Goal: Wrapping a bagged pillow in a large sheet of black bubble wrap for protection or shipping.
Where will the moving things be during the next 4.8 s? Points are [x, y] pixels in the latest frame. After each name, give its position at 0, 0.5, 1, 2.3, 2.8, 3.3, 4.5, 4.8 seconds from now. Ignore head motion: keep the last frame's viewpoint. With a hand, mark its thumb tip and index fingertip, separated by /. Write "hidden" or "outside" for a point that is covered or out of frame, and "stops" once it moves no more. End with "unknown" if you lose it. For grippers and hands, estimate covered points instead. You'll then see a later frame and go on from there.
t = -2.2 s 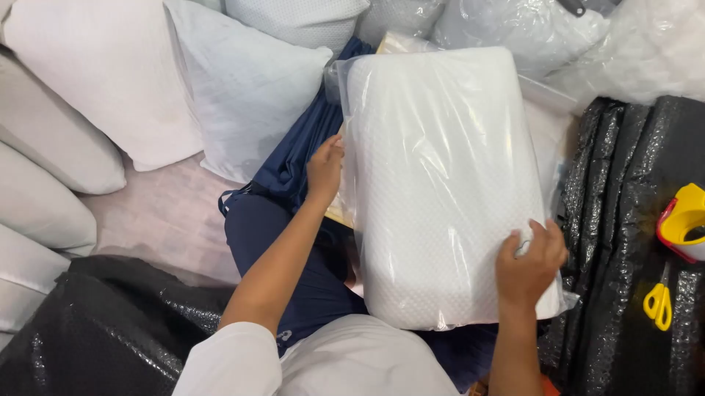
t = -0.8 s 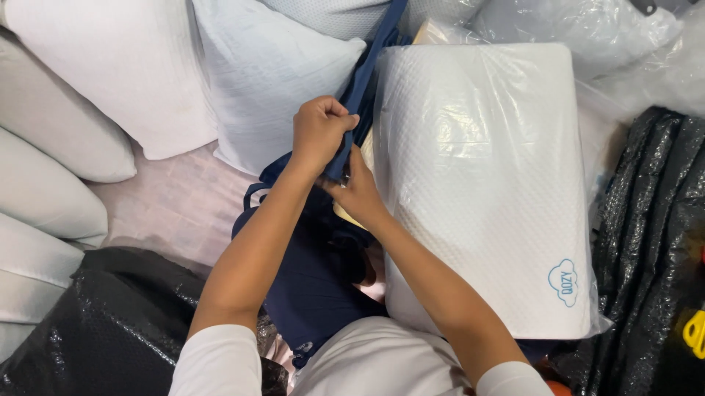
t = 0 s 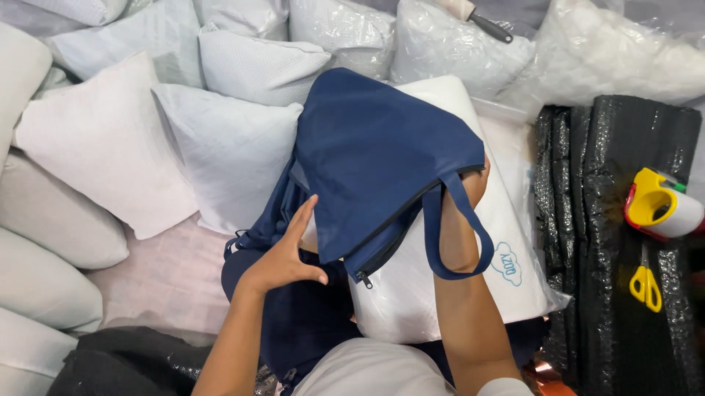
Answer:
navy zippered carry bag with clear panel: [380, 165] [389, 193] [353, 156] [359, 196] [363, 199] [356, 192] [328, 194] [324, 183]
left hand: [336, 281]/[317, 194] [273, 133]/[293, 127] [408, 10]/outside [338, 181]/[338, 172] [388, 201]/[381, 179] [331, 169]/[334, 170] [348, 162]/[350, 120] [285, 129]/[298, 114]
right hand: [440, 148]/[447, 136] [451, 175]/[460, 151] [395, 199]/[388, 178] [397, 208]/[418, 192] [403, 221]/[404, 223] [395, 255]/[388, 247] [336, 230]/[337, 196] [337, 226]/[348, 203]

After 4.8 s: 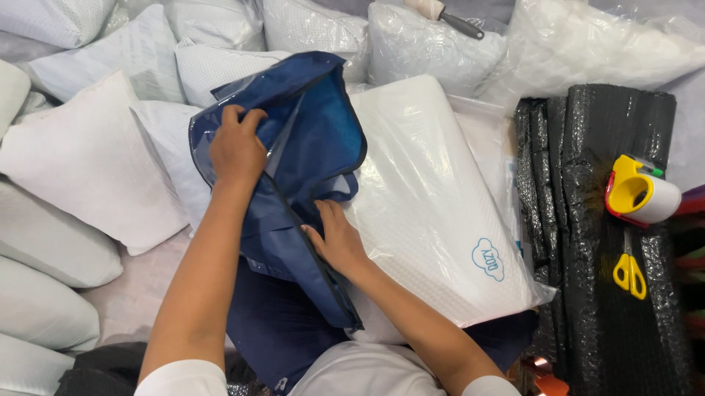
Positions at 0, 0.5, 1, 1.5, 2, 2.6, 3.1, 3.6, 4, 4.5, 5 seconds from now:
white Qozy pillow in clear plastic: [424, 204] [424, 204] [415, 185] [434, 198] [431, 203] [428, 213] [424, 219] [432, 219] [430, 203] [429, 199] [433, 181]
navy zippered carry bag with clear panel: [278, 181] [238, 132] [238, 130] [247, 137] [278, 116] [298, 128] [308, 142] [312, 140] [303, 145] [288, 163] [278, 168]
left hand: [250, 134]/[262, 118] [174, 90]/[174, 56] [187, 84]/[193, 54] [231, 73]/[236, 51] [332, 61]/[346, 49] [349, 135]/[372, 95] [333, 204]/[286, 201] [364, 259]/[342, 223] [335, 260]/[314, 258] [310, 260]/[296, 255] [295, 279]/[289, 269]
right hand: [307, 226]/[318, 202] [350, 110]/[353, 95] [326, 68]/[338, 69] [386, 58]/[399, 67] [388, 68]/[401, 75] [430, 73]/[434, 59] [496, 73]/[496, 90] [501, 98]/[503, 93] [466, 170]/[483, 140] [403, 344]/[383, 308] [383, 297]/[369, 270]

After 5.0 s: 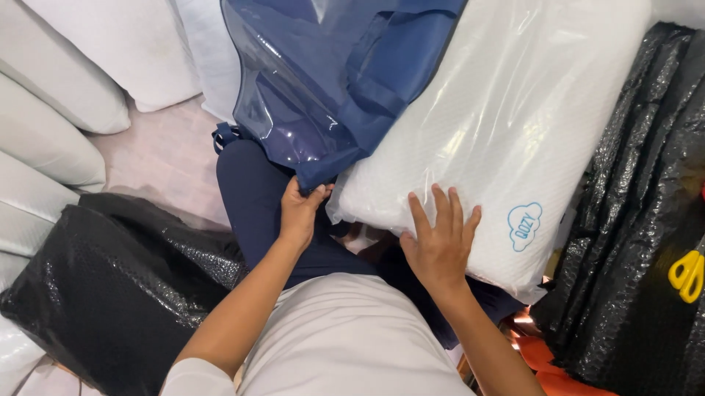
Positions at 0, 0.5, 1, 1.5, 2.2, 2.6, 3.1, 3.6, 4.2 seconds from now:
white Qozy pillow in clear plastic: [485, 132] [477, 114] [466, 104] [470, 97] [467, 120] [466, 116] [459, 122] [453, 106] [457, 83]
navy zippered carry bag with clear panel: [336, 61] [324, 58] [310, 47] [323, 45] [335, 43] [324, 60] [336, 51] [341, 10] [309, 4]
left hand: [324, 189]/[320, 177] [322, 179]/[325, 166] [321, 182]/[324, 184] [350, 187]/[345, 191] [338, 183]/[332, 177] [361, 207]/[359, 200] [330, 187]/[329, 190] outside outside
right hand: [412, 228]/[410, 196] [376, 193]/[361, 167] [368, 167]/[356, 141] [364, 161]/[356, 136] [504, 217]/[528, 213] [504, 209]/[527, 210] [552, 177]/[550, 172] outside outside/[589, 9]

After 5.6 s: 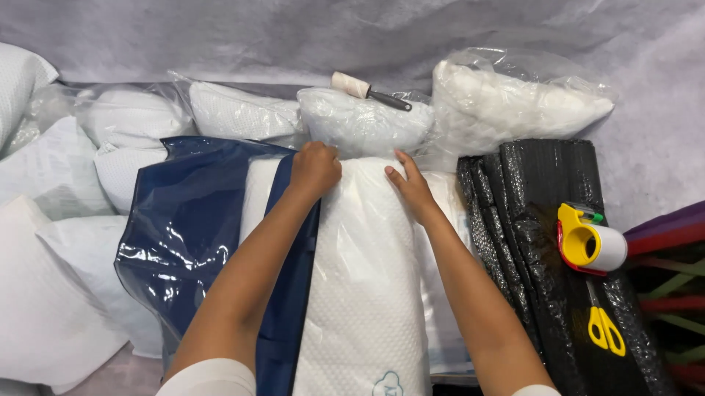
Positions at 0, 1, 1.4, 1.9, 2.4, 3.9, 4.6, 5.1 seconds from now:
white Qozy pillow in clear plastic: [331, 280] [326, 312] [288, 333] [279, 341] [254, 324] [251, 313] [263, 298] [261, 290]
navy zippered carry bag with clear panel: [215, 264] [197, 342] [177, 335] [157, 350] [154, 357] [194, 330] [212, 316] [212, 283]
left hand: [332, 164]/[334, 158] outside outside outside outside outside [341, 225]/[340, 205] [347, 182]/[340, 183]
right hand: [384, 163]/[396, 151] outside outside outside outside outside [393, 225]/[406, 215] [391, 229]/[398, 224]

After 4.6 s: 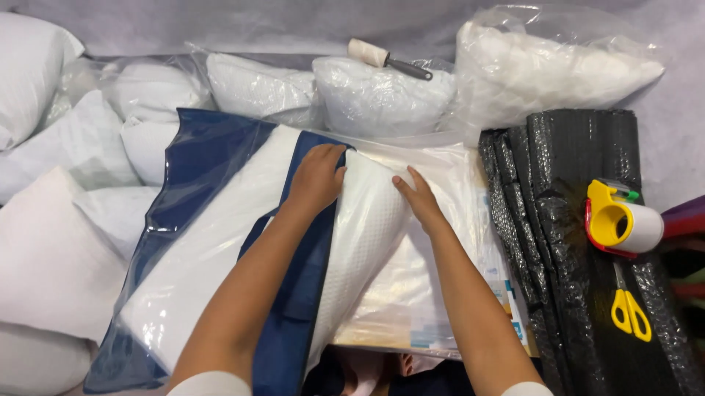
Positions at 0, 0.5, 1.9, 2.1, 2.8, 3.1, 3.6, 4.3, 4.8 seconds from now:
white Qozy pillow in clear plastic: [270, 242] [268, 233] [258, 251] [256, 258] [263, 255] [268, 252] [266, 265] [252, 276] [247, 277]
navy zippered carry bag with clear panel: [220, 247] [223, 226] [267, 256] [265, 263] [272, 257] [277, 255] [275, 267] [261, 278] [257, 278]
left hand: [342, 169]/[341, 150] [352, 135]/[345, 137] [370, 213]/[376, 195] [387, 218]/[391, 221] [260, 346]/[225, 322] [249, 373]/[196, 380] outside outside outside
right hand: [395, 174]/[410, 168] [392, 179]/[402, 177] [380, 205]/[385, 190] [380, 205]/[383, 194] [374, 258]/[376, 253] [302, 386]/[301, 371] outside/[291, 389] outside outside

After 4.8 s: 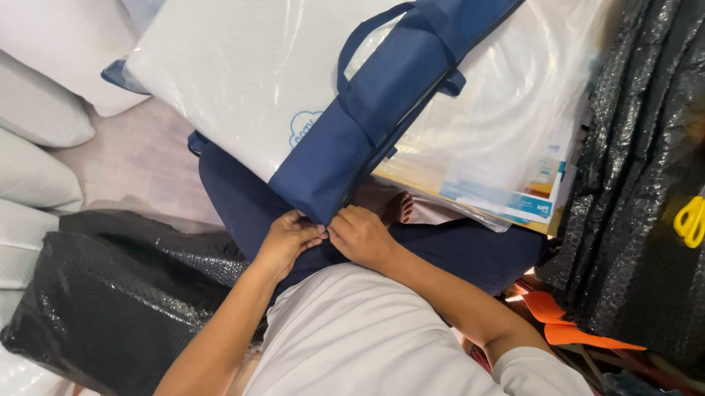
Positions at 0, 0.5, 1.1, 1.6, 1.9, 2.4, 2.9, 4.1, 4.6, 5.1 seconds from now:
white Qozy pillow in clear plastic: [314, 61] [320, 48] [338, 45] [352, 31] [369, 36] [397, 79] [403, 85] [407, 80] [384, 78] [405, 67]
navy zippered carry bag with clear panel: [325, 66] [331, 56] [346, 53] [357, 40] [374, 45] [399, 88] [404, 94] [410, 89] [387, 89] [405, 79]
left hand: [324, 230]/[319, 217] [327, 229]/[317, 215] [311, 232]/[302, 217] [327, 203]/[313, 191] [409, 162]/[401, 133] [397, 199]/[389, 190] [382, 193]/[379, 190] [407, 169]/[414, 157] [595, 115]/[581, 109] [593, 124]/[582, 115]
right hand: [324, 227]/[336, 232] [335, 225]/[339, 224] [406, 152]/[404, 150] [428, 121]/[427, 116] [439, 133]/[436, 136] [453, 184]/[456, 183] [537, 157]/[543, 156] [588, 147]/[591, 147] [580, 140]/[584, 141] [579, 140]/[583, 141]

